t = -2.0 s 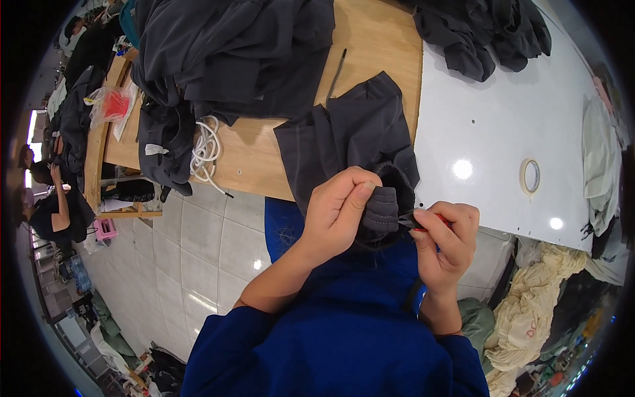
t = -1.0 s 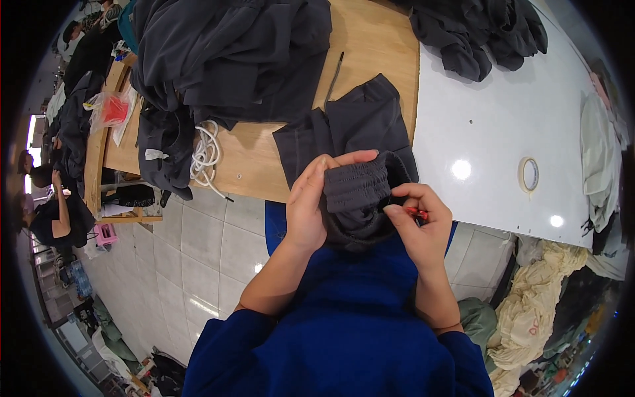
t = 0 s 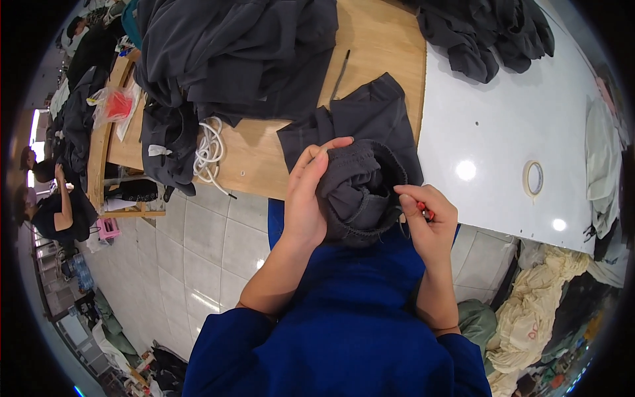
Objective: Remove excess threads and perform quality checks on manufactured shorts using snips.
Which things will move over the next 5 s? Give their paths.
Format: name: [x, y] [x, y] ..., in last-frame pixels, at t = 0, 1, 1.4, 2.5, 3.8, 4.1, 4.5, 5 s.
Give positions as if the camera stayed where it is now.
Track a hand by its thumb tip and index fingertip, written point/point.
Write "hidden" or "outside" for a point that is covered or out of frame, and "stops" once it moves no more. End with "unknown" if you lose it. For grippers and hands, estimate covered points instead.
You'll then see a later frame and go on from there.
dark gray drawstring shorts: [355, 159] [337, 149] [370, 38] [373, 161] [387, 181] [385, 182] [382, 182] [378, 175]
red thread snips: [425, 210] [420, 141] hidden [537, 133] [416, 189] [417, 191] [430, 189] [479, 183]
left hand: [321, 152]/[332, 163] [268, 133]/[290, 126] [289, 59]/outside [330, 45]/[337, 70] [358, 158]/[334, 106] [359, 158]/[336, 105] [357, 159]/[332, 105] [337, 142]/[314, 104]
right hand: [401, 199]/[401, 186] [387, 144]/[400, 140] [532, 11]/[548, 6] [497, 123]/[511, 146] [412, 196]/[422, 171] [411, 194]/[420, 170] [417, 190]/[426, 166] [465, 161]/[449, 168]

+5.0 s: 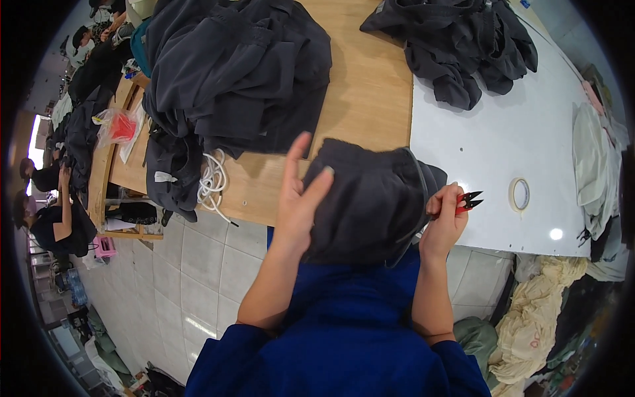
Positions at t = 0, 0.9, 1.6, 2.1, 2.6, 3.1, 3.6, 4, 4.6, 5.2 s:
dark gray drawstring shorts: [369, 203] [366, 189] [366, 192] [364, 191] [362, 198] [365, 198] [349, 191] [355, 194] [349, 214] [354, 219]
red thread snips: [462, 204] [364, 231] [378, 228] [373, 228] [419, 209] [434, 208] [422, 223] [427, 228] [398, 216] [400, 223]
left hand: [332, 176]/[311, 141] [332, 209]/[328, 213] [332, 203]/[335, 201] [334, 206]/[339, 203] [309, 228]/[299, 224] [326, 177]/[310, 158] [330, 126]/[327, 116] [370, 133]/[355, 135] [366, 192]/[354, 151] [375, 204]/[378, 194]
right hand: [448, 186]/[434, 193] [337, 236]/[343, 213] [363, 240]/[370, 218] [359, 233]/[368, 217] [408, 208]/[413, 194] [424, 201]/[441, 182] [406, 217]/[407, 208] [414, 227]/[421, 205] [394, 221]/[400, 201] [396, 227]/[404, 207]

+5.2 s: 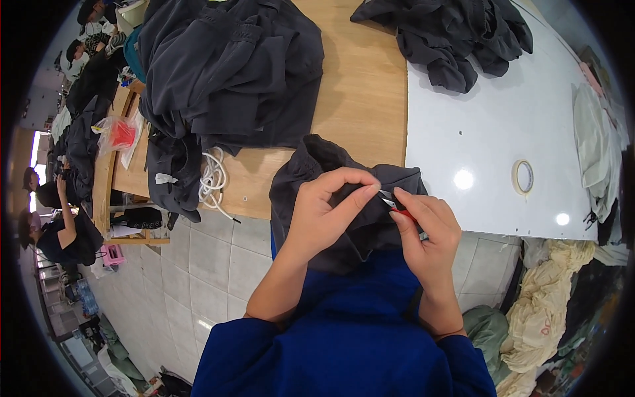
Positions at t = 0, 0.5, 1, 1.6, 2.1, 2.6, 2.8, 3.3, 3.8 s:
dark gray drawstring shorts: [352, 206] [355, 207] [354, 208] [349, 202] [343, 200] [341, 201] stops
red thread snips: [399, 208] [399, 214] [397, 215] [430, 206] [435, 215] [415, 220] [412, 218] [428, 214] [425, 212]
left hand: [372, 191]/[375, 180] [376, 192]/[374, 188] [373, 191]/[372, 187] [325, 188]/[324, 159] [389, 207]/[384, 200] [386, 207]/[384, 199] [386, 208]/[384, 200] [384, 218]/[383, 205] [297, 175]/[298, 173]
right hand: [396, 213]/[401, 192] [397, 217]/[401, 197] [396, 219]/[398, 204] [419, 203]/[424, 187] [425, 214]/[430, 196] [405, 219]/[410, 202] [404, 218]/[408, 201] [413, 214]/[419, 196] [413, 210]/[421, 190]

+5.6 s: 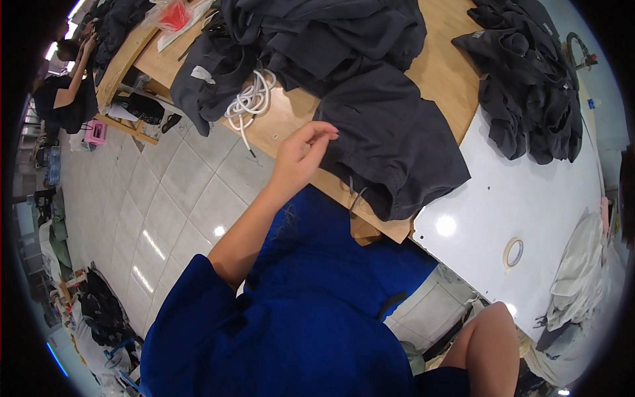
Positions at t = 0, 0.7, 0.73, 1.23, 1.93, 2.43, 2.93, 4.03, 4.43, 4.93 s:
red thread snips: hidden hidden hidden hidden [381, 198] [383, 193] [387, 194] [368, 188] [374, 192] [399, 203]
left hand: [325, 137]/[332, 132] [356, 183]/[362, 172] [356, 183]/[362, 173] [353, 185]/[353, 180] [357, 185]/[353, 179] [355, 182]/[352, 176] [348, 182]/[345, 175] [351, 184]/[346, 179] [344, 193]/[340, 187] [347, 200]/[342, 194]

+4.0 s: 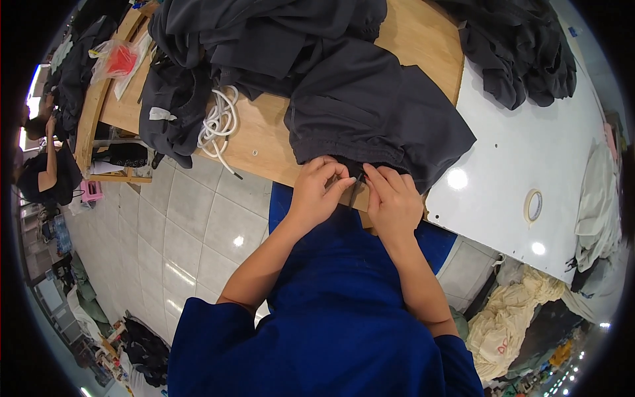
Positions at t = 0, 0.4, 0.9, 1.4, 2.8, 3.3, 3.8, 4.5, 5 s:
dark gray drawstring shorts: [375, 116] [375, 117] [375, 117] [377, 118] [370, 141] [363, 142] [368, 140] [395, 149] [359, 158]
red thread snips: [370, 181] [379, 184] [408, 191] [409, 192] hidden hidden hidden [492, 214] [484, 220]
left hand: [351, 181]/[344, 176] [346, 192]/[340, 187] [351, 198]/[344, 193] [318, 166]/[309, 144] [293, 136]/[296, 137] [353, 196]/[339, 207] [368, 200]/[371, 189] [337, 195]/[342, 167] [245, 130]/[255, 121]
right hand: [375, 184]/[370, 168] [380, 184]/[378, 166] [398, 188]/[400, 169] [396, 185]/[408, 172] unknown

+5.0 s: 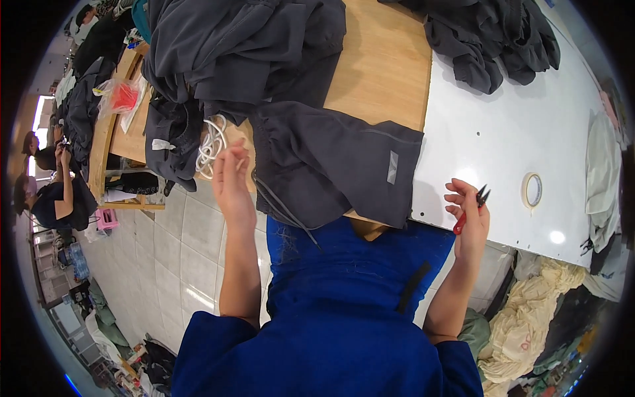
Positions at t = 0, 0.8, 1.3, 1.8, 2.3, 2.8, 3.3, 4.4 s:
dark gray drawstring shorts: [332, 167] [335, 167] [341, 180] [344, 185] [347, 187] [351, 191] [343, 189] [328, 139]
red thread snips: [470, 210] [440, 205] [407, 205] [410, 244] [408, 216] [423, 210] [437, 205] [438, 199]
left hand: [228, 154]/[236, 145] [313, 126]/[309, 112] [355, 175]/[351, 157] [367, 202]/[367, 170] [364, 196]/[373, 172] [365, 197]/[380, 179] [386, 221]/[394, 181] [323, 149]/[327, 129]
right hand: [471, 189]/[452, 182] [434, 190]/[425, 176] [403, 207]/[403, 181] [377, 224]/[385, 220] [385, 211]/[397, 189] [384, 207]/[394, 195] [432, 204]/[444, 185] [434, 194]/[429, 181]

